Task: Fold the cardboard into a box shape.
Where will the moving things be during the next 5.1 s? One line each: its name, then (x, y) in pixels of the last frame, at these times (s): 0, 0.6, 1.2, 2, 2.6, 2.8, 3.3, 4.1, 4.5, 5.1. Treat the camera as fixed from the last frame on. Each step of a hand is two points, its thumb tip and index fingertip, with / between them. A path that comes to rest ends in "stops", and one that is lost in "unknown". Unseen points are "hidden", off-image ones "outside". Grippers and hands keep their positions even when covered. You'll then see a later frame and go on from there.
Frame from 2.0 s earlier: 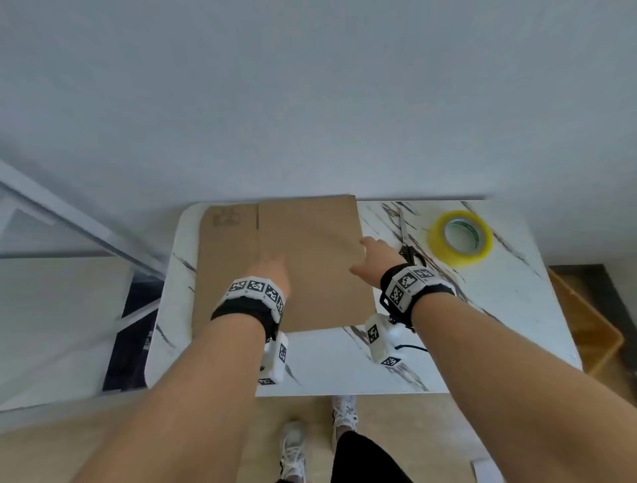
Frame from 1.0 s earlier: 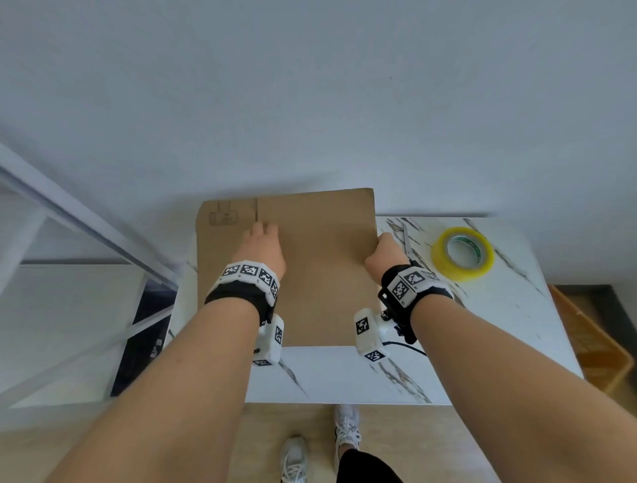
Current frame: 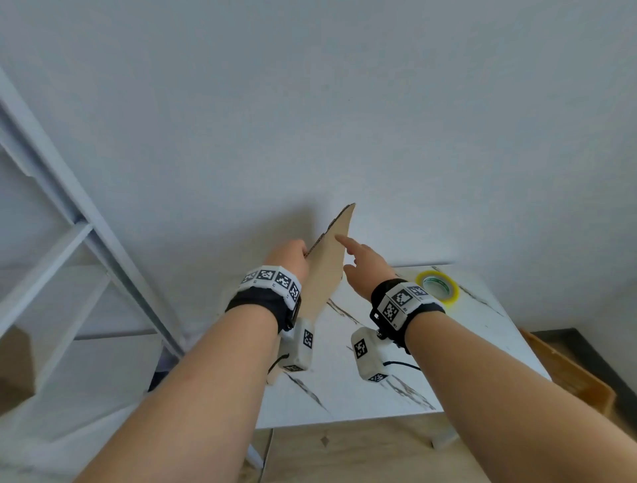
brown cardboard box: (317, 282) (323, 295) (340, 301) (332, 299) (326, 306) (321, 306) (321, 308) (340, 298) (340, 297) (347, 288)
left hand: (305, 256)/(305, 257) (310, 290)/(303, 288) (344, 281)/(340, 288) (286, 270)/(270, 260) (272, 274)/(264, 258) (253, 272)/(256, 276) (256, 274)/(258, 277) (269, 278)/(269, 257) (270, 278)/(273, 261) (284, 285)/(275, 260)
right hand: (352, 265)/(337, 235) (347, 260)/(328, 241) (348, 255)/(354, 249) (388, 259)/(361, 241) (364, 255)/(378, 277) (356, 262)/(367, 271) (373, 295)/(376, 296) (402, 262)/(399, 253) (388, 285)/(390, 267) (406, 263)/(400, 270)

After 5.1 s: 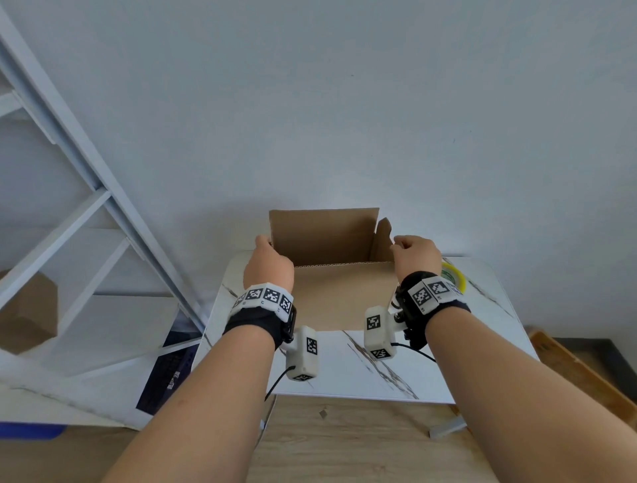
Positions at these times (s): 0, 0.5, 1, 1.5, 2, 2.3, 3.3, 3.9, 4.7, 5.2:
left hand: (269, 262)/(265, 237) (272, 255)/(276, 234) (274, 255)/(276, 234) (296, 250)/(295, 241) (290, 252)/(286, 271) (293, 238)/(282, 267) (300, 268)/(296, 264) (291, 266)/(278, 249) (300, 260)/(294, 259) (336, 282)/(313, 252)
right hand: (398, 250)/(389, 257) (376, 243)/(383, 268) (390, 269)/(385, 254) (392, 270)/(386, 260) (384, 248)/(388, 267) (374, 242)/(378, 263) (394, 268)/(388, 272) (382, 270)/(395, 260) (377, 287)/(385, 275) (367, 268)/(382, 241)

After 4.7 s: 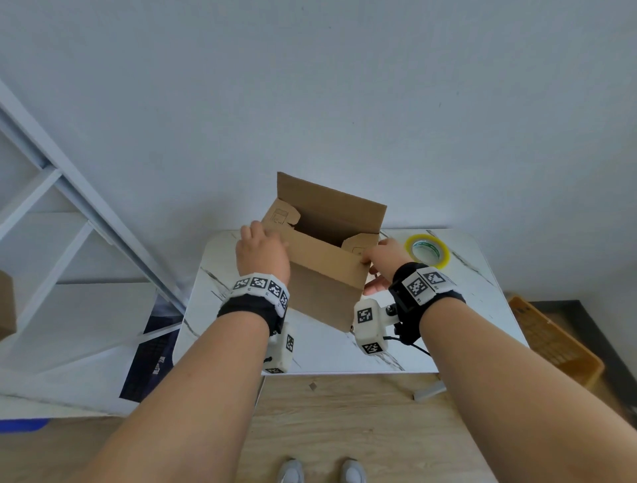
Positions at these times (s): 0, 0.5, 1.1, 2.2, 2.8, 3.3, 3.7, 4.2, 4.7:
brown cardboard box: (320, 254) (321, 253) (314, 260) (305, 261) (312, 258) (311, 256) (307, 256) (297, 247) (297, 242)
left hand: (280, 239)/(274, 238) (319, 260)/(293, 230) (303, 263)/(282, 230) (286, 240)/(288, 224) (301, 229)/(291, 210) (296, 222)/(281, 199) (277, 226)/(260, 201) (279, 234)/(271, 217) (275, 226)/(268, 209)
right hand: (362, 263)/(369, 250) (350, 244)/(365, 216) (335, 230)/(343, 243) (314, 260)/(331, 230) (337, 242)/(332, 228) (324, 240)/(326, 217) (333, 236)/(326, 218) (318, 232)/(319, 215) (311, 230)/(311, 214)

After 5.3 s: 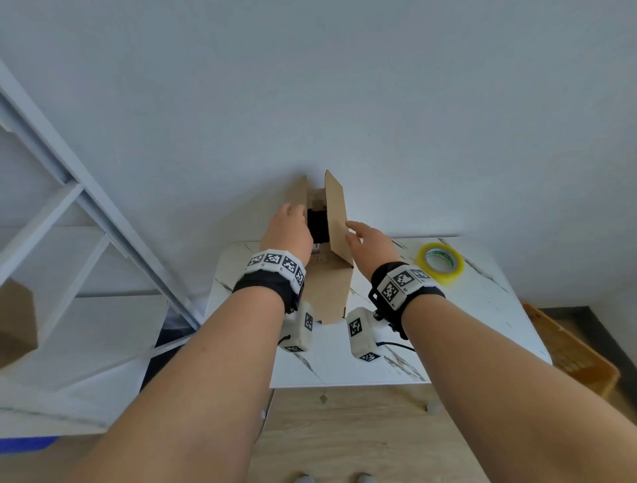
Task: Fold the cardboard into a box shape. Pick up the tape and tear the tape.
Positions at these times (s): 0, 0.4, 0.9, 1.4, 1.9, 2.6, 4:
brown cardboard box: (324, 252) (320, 236) stops
yellow tape roll: (440, 262) (440, 262) (440, 262) (445, 257) (445, 272) (447, 243) (462, 239)
left hand: (297, 218)/(301, 209) (336, 202)/(341, 194) (423, 235)/(428, 220) (408, 258)/(409, 247) (404, 265)/(403, 256) (431, 230)/(429, 219) (456, 206)/(451, 196)
right hand: (352, 233)/(348, 220) (395, 241)/(392, 228) (480, 268)/(464, 249) (451, 277)/(439, 267) (452, 289)/(441, 288) (457, 257)/(446, 247) (480, 247)/(468, 242)

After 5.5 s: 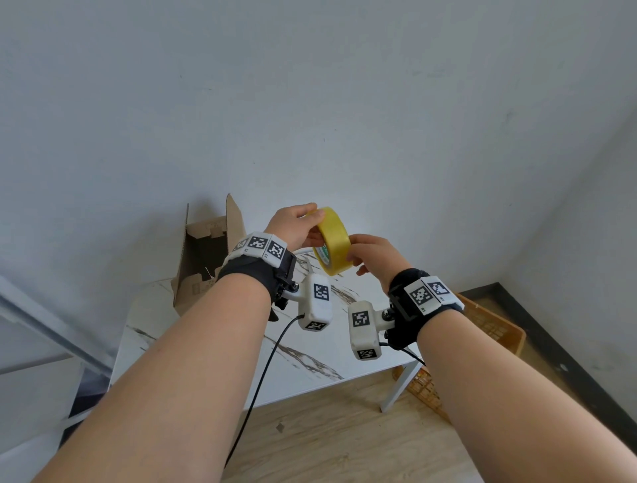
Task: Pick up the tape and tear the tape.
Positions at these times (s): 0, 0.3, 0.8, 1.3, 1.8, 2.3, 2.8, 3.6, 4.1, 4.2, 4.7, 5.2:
yellow tape roll: (331, 241) (337, 238) (338, 241) (339, 244) (337, 238) (338, 241) (344, 242) (338, 237) (342, 237) (342, 236) (334, 238) (347, 250)
left hand: (323, 215)/(315, 208) (335, 223)/(331, 204) (336, 220)/(333, 206) (336, 225)/(331, 212) (329, 210)/(323, 201) (326, 214)/(324, 208) (341, 218)/(337, 205) (326, 208)/(321, 204) (327, 210)/(322, 205) (329, 209)/(323, 205) (311, 207)/(318, 212) (329, 231)/(339, 225)
right hand: (352, 258)/(336, 250) (346, 243)/(336, 232) (353, 249)/(339, 239) (361, 264)/(341, 242) (345, 225)/(341, 237) (341, 241)/(335, 237) (352, 235)/(351, 240) (352, 238)/(346, 241) (357, 249)/(341, 239) (362, 253)/(342, 239) (351, 258)/(337, 237) (351, 257)/(339, 242)

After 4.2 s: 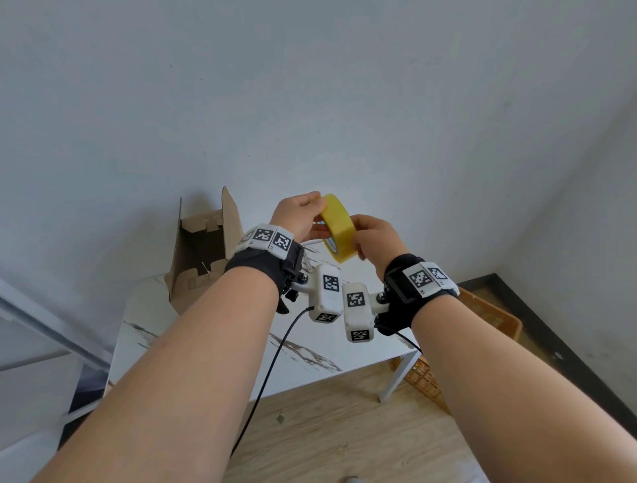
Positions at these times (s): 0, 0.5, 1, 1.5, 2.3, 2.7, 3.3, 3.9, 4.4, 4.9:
yellow tape roll: (338, 228) (331, 230) (344, 242) (339, 245) (339, 242) (340, 244) (345, 247) (349, 268) (337, 264) (280, 237)
left hand: (325, 201)/(319, 198) (307, 199)/(314, 205) (326, 224)/(335, 217) (317, 219)/(321, 228) (320, 218)/(324, 207) (323, 213)/(327, 220) (319, 216)/(323, 221) (314, 214)/(317, 216) (303, 200)/(303, 198) (166, 213)/(182, 196)
right hand: (358, 245)/(338, 232) (347, 250)/(333, 230) (348, 250)/(336, 235) (343, 249)/(331, 236) (340, 249)/(330, 235) (340, 248)/(329, 235) (344, 239)/(335, 233) (335, 232)/(333, 229) (326, 225)/(322, 232) (271, 195)/(270, 207)

